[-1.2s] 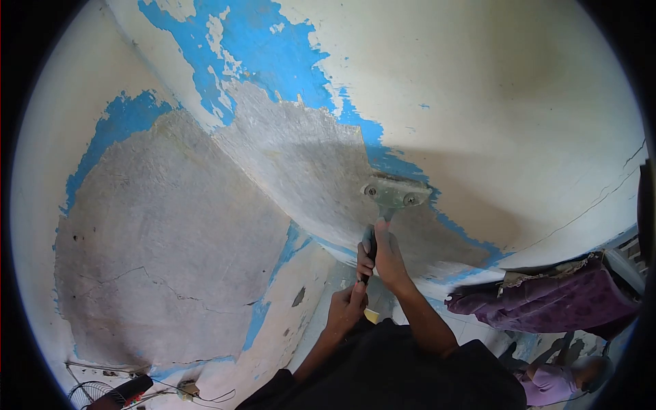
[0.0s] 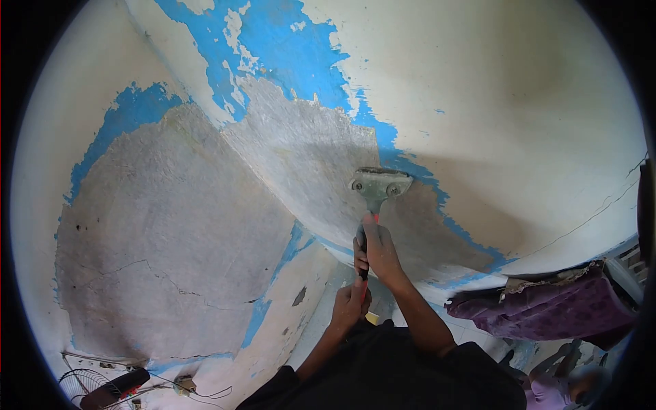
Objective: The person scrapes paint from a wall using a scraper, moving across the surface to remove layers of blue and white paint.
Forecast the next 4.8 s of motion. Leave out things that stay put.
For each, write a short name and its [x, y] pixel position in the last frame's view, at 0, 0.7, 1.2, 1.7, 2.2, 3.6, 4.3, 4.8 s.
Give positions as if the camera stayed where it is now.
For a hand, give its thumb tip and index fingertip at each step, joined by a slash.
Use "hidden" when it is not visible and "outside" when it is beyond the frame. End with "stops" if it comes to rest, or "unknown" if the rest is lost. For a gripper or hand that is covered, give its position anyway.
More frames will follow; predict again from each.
right hand: [368, 216]/[365, 247] [371, 221]/[367, 251] [371, 220]/[368, 250] [375, 223]/[370, 253] [377, 223]/[372, 254] [382, 222]/[370, 247] [367, 217]/[358, 243] [366, 216]/[356, 244]

